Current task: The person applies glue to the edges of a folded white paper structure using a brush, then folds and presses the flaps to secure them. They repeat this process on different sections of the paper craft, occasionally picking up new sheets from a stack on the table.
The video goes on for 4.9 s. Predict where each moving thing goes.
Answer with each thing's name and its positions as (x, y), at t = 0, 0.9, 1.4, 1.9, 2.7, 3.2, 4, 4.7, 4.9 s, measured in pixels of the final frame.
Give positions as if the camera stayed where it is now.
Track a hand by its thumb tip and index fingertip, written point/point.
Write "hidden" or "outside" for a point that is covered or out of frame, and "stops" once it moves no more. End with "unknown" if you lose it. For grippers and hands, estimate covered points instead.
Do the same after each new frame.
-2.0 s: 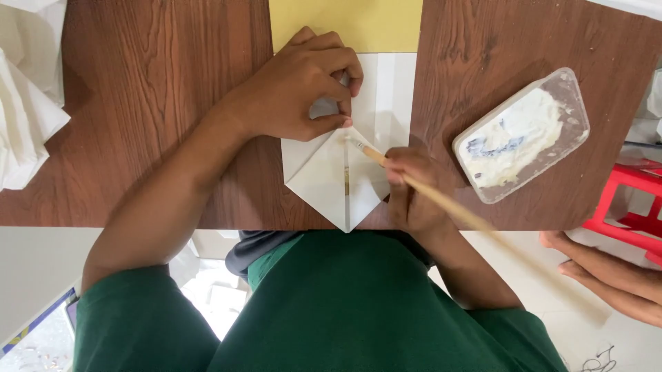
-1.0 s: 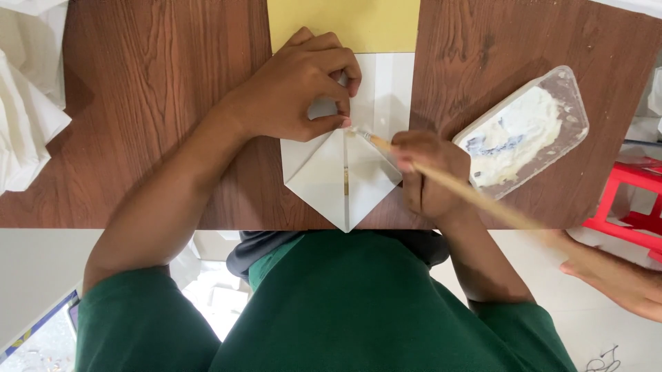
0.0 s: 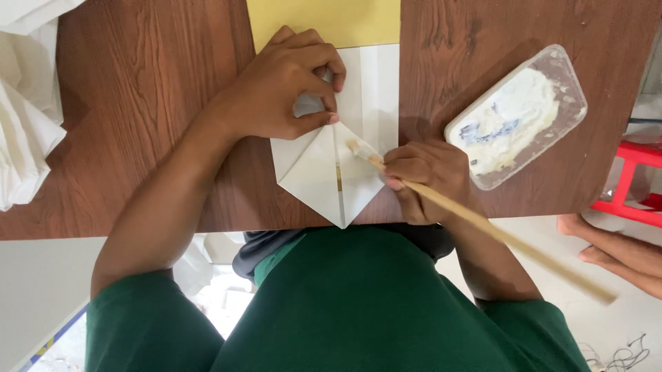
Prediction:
long wooden glue brush: (478, 221) (418, 252) (416, 250) (517, 216) (493, 161) (494, 124) (535, 109) (536, 101) (536, 101)
folded white paper bag: (339, 134) (337, 136) (337, 137) (352, 134) (419, 98) (419, 98) (419, 98) (342, 131) (334, 132)
left hand: (340, 119)/(327, 116) (340, 117)/(328, 116) (339, 118)/(327, 116) (352, 108)/(336, 113) (465, 136)/(457, 143) (481, 93)/(473, 92) (368, 100)/(353, 100) (306, 149)/(301, 157) (298, 147)/(296, 156)
right hand: (388, 177)/(389, 171) (340, 211)/(345, 202) (359, 193)/(361, 187) (461, 189)/(478, 187) (635, 162)/(624, 160) (626, 115)/(627, 123) outside (369, 153)/(366, 133) (366, 148)/(368, 141)

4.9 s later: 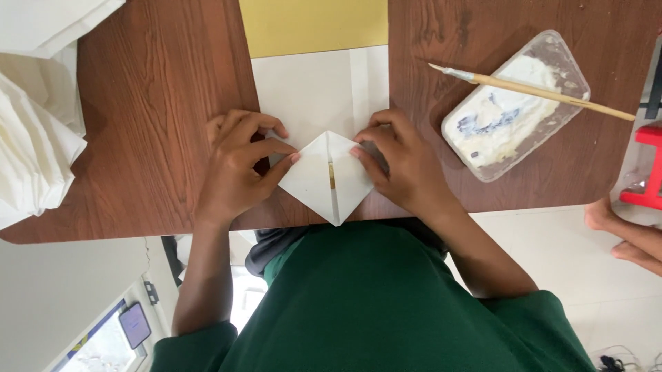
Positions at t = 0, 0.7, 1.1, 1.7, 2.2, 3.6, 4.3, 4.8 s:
folded white paper bag: (325, 132) (323, 132) (324, 133) (324, 131) (324, 128) (333, 127) (330, 143) (331, 147)
left hand: (293, 149)/(291, 156) (288, 151)/(292, 157) (287, 152)/(294, 160) (295, 150)/(294, 153) (309, 189)/(323, 170) (294, 214)/(318, 200) (320, 236)/(332, 233) (323, 218)/(325, 212)
right hand: (359, 147)/(361, 139) (362, 142)/(353, 148) (344, 145)/(358, 151) (360, 147)/(365, 138) (349, 191)/(326, 177) (385, 216)/(383, 213) (343, 219)/(350, 218) (350, 220)/(354, 223)

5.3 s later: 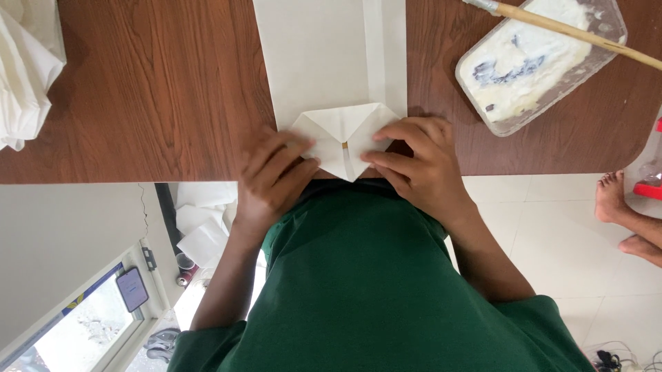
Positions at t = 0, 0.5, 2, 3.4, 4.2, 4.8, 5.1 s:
long wooden glue brush: (561, 28) (561, 28) (561, 28) outside (640, 189) outside outside
folded white paper bag: (337, 83) (337, 76) (336, 83) (341, 41) (343, 21) stops
clear plastic tub of glue: (540, 58) (540, 58) (540, 58) (540, 58) (519, 62) stops
left hand: (315, 154)/(322, 157) (328, 154)/(317, 156) (328, 139)/(334, 127) (407, 134)/(402, 88) (463, 124)/(469, 97) (464, 110)/(470, 95) (461, 114)/(469, 97)
right hand: (373, 150)/(365, 156) (359, 143)/(370, 143) (358, 133)/(371, 123) outside (611, 109)/(578, 97) (609, 85)/(576, 78) (627, 99)/(577, 101)

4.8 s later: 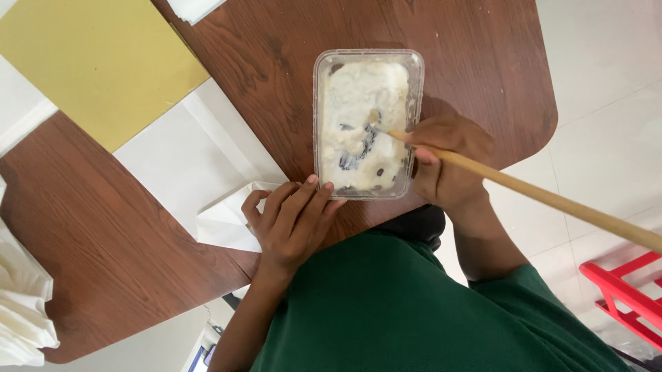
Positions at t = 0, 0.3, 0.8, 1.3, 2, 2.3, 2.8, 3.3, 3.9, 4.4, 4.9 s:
long wooden glue brush: (517, 186) (516, 160) (514, 122) (506, 190) (505, 164) (507, 145) (457, 213) (370, 306) (353, 326) (346, 311) (357, 255)
folded white paper bag: (203, 167) (203, 167) (203, 167) (203, 167) (203, 167) (203, 167) (203, 167) (224, 181) stops
left hand: (336, 191)/(329, 182) (337, 193)/(331, 183) (339, 194)/(332, 184) (339, 195)/(326, 184) (340, 196)/(327, 183) (343, 200)/(327, 187) (205, 260)/(209, 245) (237, 248)/(223, 220) (226, 248)/(219, 224) stops
right hand: (418, 151)/(405, 136) (439, 160)/(415, 157) (438, 156)/(404, 157) (420, 189)/(389, 179) (394, 176)/(379, 180) (459, 156)/(423, 153) (432, 209)/(419, 198) (290, 288)/(292, 271) (275, 294)/(280, 276) (274, 280)/(274, 275) (302, 245)/(303, 234)

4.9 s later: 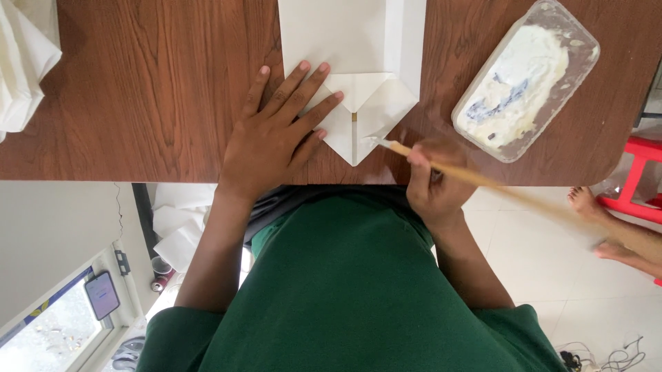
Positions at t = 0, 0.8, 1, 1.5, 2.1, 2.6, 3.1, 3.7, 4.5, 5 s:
long wooden glue brush: (481, 182) (460, 244) (479, 235) (494, 241) (460, 235) (467, 245) (471, 240) (483, 235) (533, 157) (539, 84)
folded white paper bag: (352, 62) (353, 61) (353, 59) (351, 57) (351, 58) (352, 60) (352, 62) (352, 61) (377, 9) (377, 9)
left hand: (325, 126)/(342, 91) (326, 125)/(342, 90) (325, 126)/(342, 90) (328, 126)/(341, 91) (315, 118)/(340, 91) (315, 118)/(341, 90) (315, 119)/(341, 91) (314, 117)/(340, 91) (453, 110)/(455, 98) outside/(593, 4)
right hand: (417, 155)/(419, 147) (396, 186)/(402, 182) (396, 192)/(400, 185) (417, 197)/(413, 187) (388, 189)/(387, 178) (392, 190)/(394, 182) (399, 182)/(403, 177) (392, 198)/(396, 185) (611, 178)/(579, 168) (518, 175)/(525, 177)

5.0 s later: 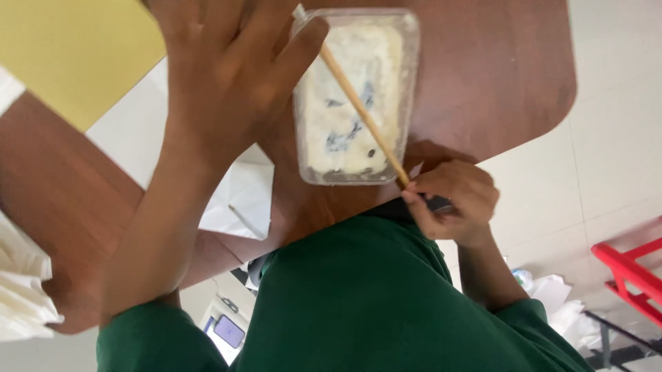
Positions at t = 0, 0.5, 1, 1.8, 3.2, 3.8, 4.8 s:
long wooden glue brush: (354, 98) (357, 105) (342, 105) stops
folded white paper bag: (155, 139) (155, 139) (185, 169) (188, 166) (189, 158) (190, 160) (196, 157)
right hand: (403, 188)/(413, 186) (413, 203)/(419, 190) (275, 260)/(286, 265) (243, 247)/(248, 239) (226, 213)/(235, 216) (235, 212)/(238, 205) (236, 208)/(238, 220)

